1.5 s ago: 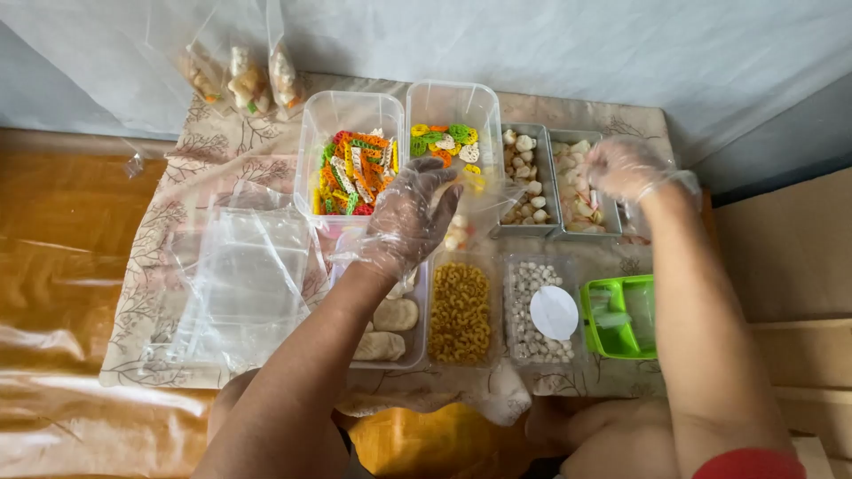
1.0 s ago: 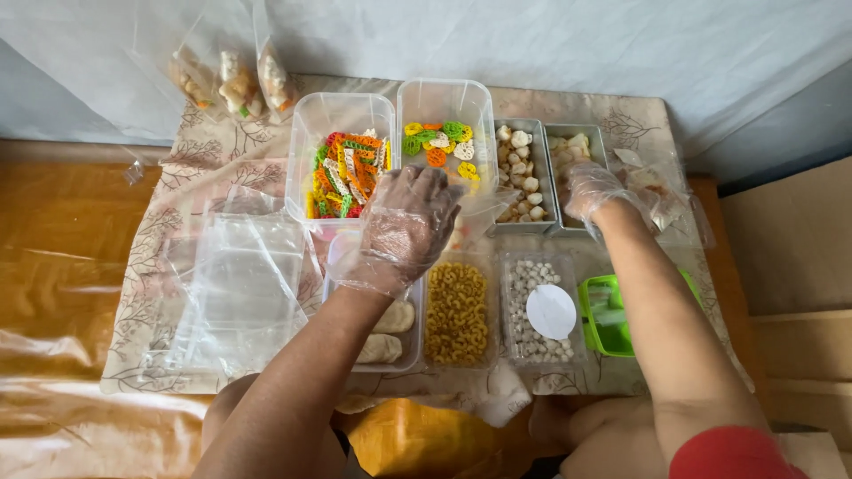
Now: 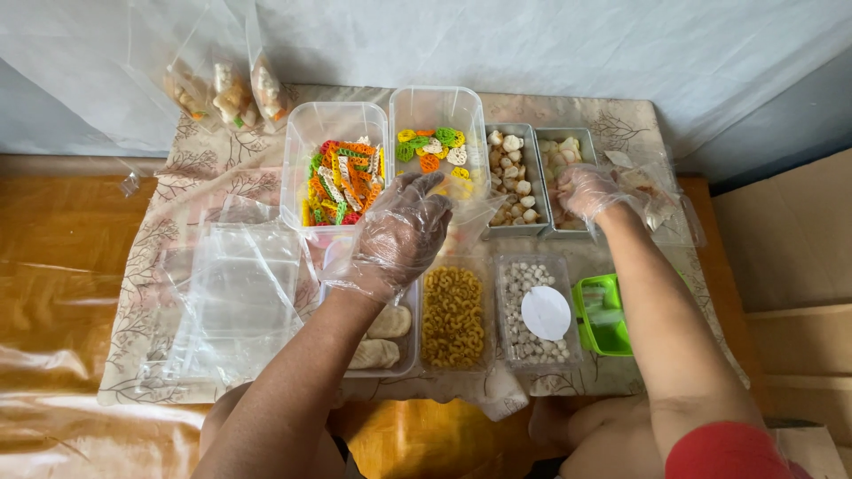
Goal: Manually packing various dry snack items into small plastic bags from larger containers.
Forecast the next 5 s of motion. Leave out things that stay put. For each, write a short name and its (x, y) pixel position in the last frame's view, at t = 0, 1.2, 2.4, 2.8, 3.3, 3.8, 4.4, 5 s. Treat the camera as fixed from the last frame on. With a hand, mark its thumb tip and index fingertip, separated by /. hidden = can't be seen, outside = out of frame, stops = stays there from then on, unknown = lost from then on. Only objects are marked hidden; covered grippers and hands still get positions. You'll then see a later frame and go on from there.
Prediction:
handful of pale pink-edged crackers: (567, 189) (573, 181) (459, 170) (464, 186) (466, 183) stops
right hand: (565, 196)/(564, 185) (568, 190)/(570, 173) (447, 173)/(439, 162) (463, 193)/(452, 184) stops

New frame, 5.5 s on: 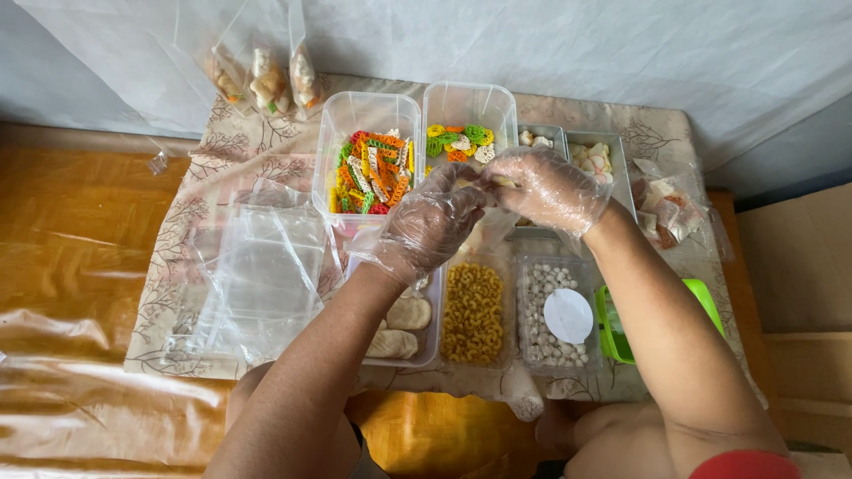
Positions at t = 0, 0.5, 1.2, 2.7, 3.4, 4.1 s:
right hand: (497, 194)/(486, 189) (495, 192)/(483, 190) (494, 189)/(483, 187) (495, 189)/(481, 187) (494, 177)/(477, 170) (596, 218)/(591, 210)

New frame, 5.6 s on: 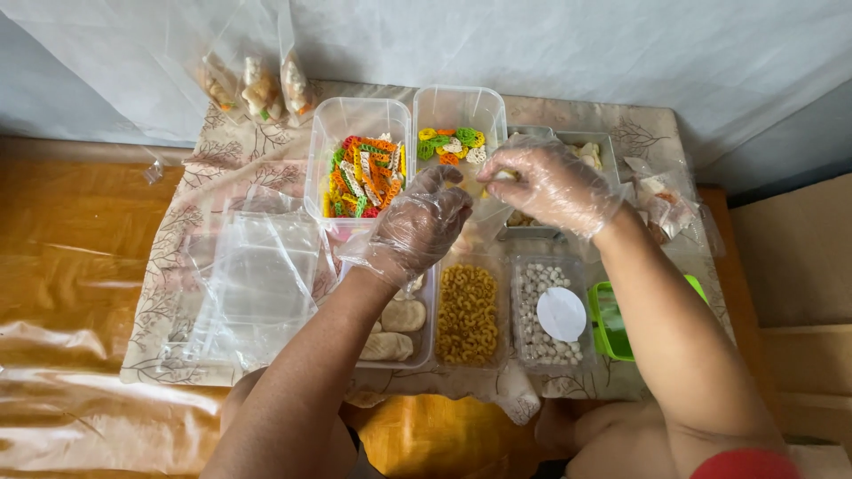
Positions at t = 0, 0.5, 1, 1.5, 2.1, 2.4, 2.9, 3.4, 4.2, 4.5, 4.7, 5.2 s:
clear plastic bag of mixed snacks: (479, 221) (474, 224) (475, 226) (475, 228) (472, 231) (472, 228) (471, 222) (461, 217) stops
small pinch of pale crackers: (503, 176) (480, 169) (472, 180) hidden hidden hidden hidden hidden hidden hidden hidden hidden
left hand: (465, 210)/(465, 204) (467, 206)/(466, 200) (466, 204)/(469, 199) (467, 206)/(470, 201) (469, 212)/(471, 204) (469, 218)/(473, 205) (459, 225)/(461, 209) (405, 267)/(402, 257) (325, 357)/(326, 351) (289, 329)/(298, 327) (252, 323)/(256, 314) (276, 294)/(274, 294)
right hand: (493, 190)/(489, 188) (480, 181)/(471, 172) (471, 186)/(471, 182) (480, 189)/(474, 185) (485, 188)/(477, 183) (541, 153)/(537, 145) (649, 163)/(651, 156) (615, 335)/(611, 322) (444, 328)/(438, 317) (409, 298)/(406, 301) (389, 293)/(397, 301) (392, 269)/(389, 263)

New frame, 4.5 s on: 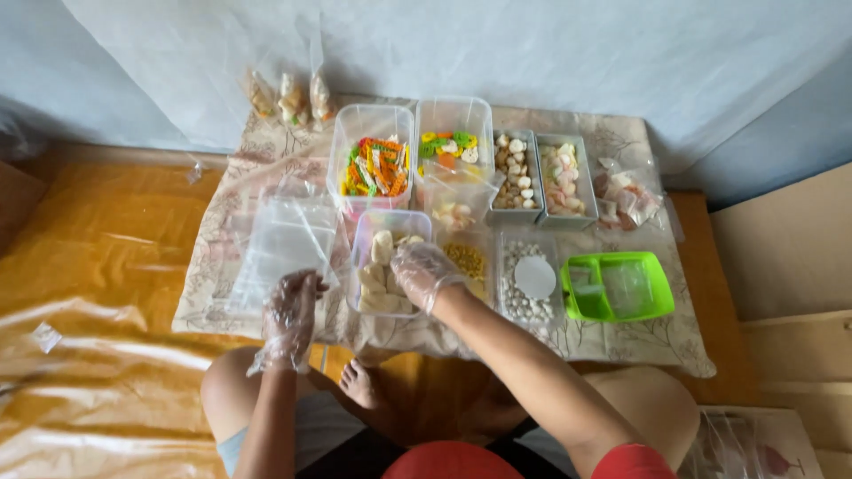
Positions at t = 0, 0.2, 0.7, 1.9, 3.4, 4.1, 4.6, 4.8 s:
large oval cream cracker: (411, 243) (414, 236) hidden (445, 162) hidden hidden hidden hidden
left hand: (314, 273)/(321, 276) (284, 272)/(287, 267) (301, 262)/(299, 263) (303, 264)/(303, 263) (326, 265)/(315, 255) (301, 262)/(297, 245) (289, 277)/(280, 268) (287, 284)/(276, 278)
right hand: (413, 265)/(410, 268) (395, 257)/(402, 265) (398, 239)/(395, 234) (459, 156)/(451, 152) (604, 220)/(619, 188) (626, 190)/(625, 189) (627, 182)/(632, 171) (611, 163)/(611, 165)

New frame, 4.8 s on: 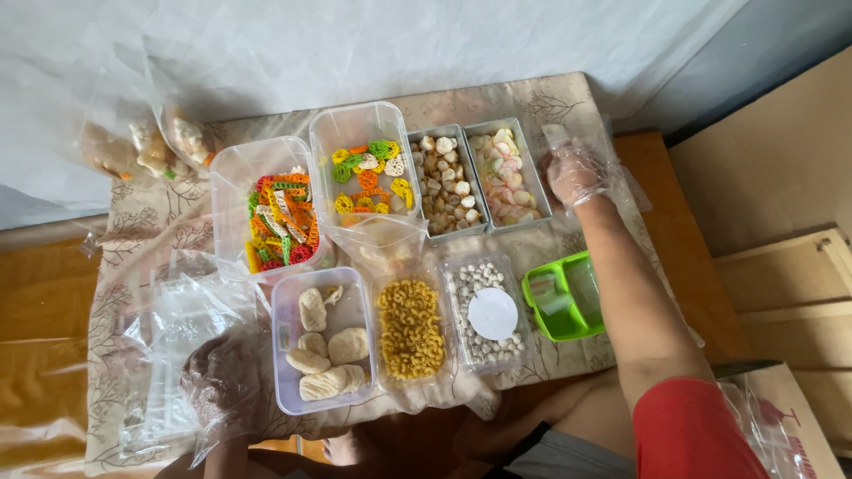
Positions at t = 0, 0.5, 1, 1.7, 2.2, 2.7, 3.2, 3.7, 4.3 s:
orange seasoning sachet: hidden hidden (588, 174) (451, 223) (412, 213) (353, 232) hidden hidden hidden
left hand: (227, 359)/(211, 355) (239, 349)/(237, 346) (220, 362)/(209, 357) (318, 307)/(316, 269) (352, 271)/(347, 241) (360, 252)/(360, 238) (366, 250)/(356, 227) (350, 256)/(346, 246) (323, 233)/(331, 234)
right hand: (554, 159)/(554, 159) (560, 162)/(563, 168) (609, 182)/(602, 180) (469, 215)/(474, 210) (429, 207)/(435, 204) (365, 231)/(371, 234) (375, 245)/(369, 228) (380, 252)/(368, 253) (405, 239)/(405, 240)

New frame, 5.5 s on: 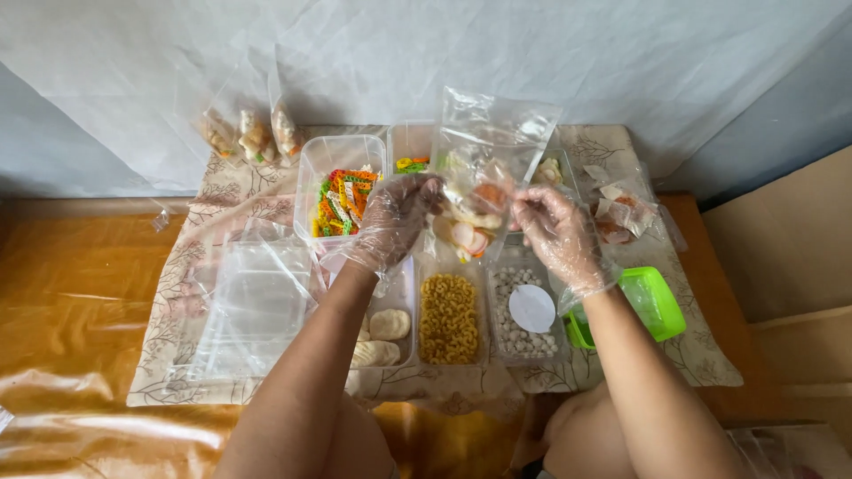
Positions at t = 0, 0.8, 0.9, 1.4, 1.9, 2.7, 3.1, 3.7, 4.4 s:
clear plastic bag of mixed snacks: (482, 176) (493, 190) (488, 190) (462, 210) (459, 227) stops
small empty zip bag: hidden hidden hidden hidden hidden (634, 304) (632, 305) (654, 285) (524, 225)
left hand: (438, 184)/(442, 179) (457, 196)/(455, 190) (455, 202)/(450, 203) (431, 213)/(428, 219) (421, 224)/(413, 206) (423, 246)/(408, 232) (420, 250)/(411, 234) (414, 244)/(401, 228) (501, 243)/(496, 230)
right hand: (513, 204)/(512, 197) (524, 205)/(530, 200) (526, 206)/(525, 201) (492, 223)/(495, 222) (555, 223)/(558, 208) (643, 295)/(657, 283) (642, 301)/(646, 293) (671, 287)/(676, 281) (553, 243)/(562, 242)

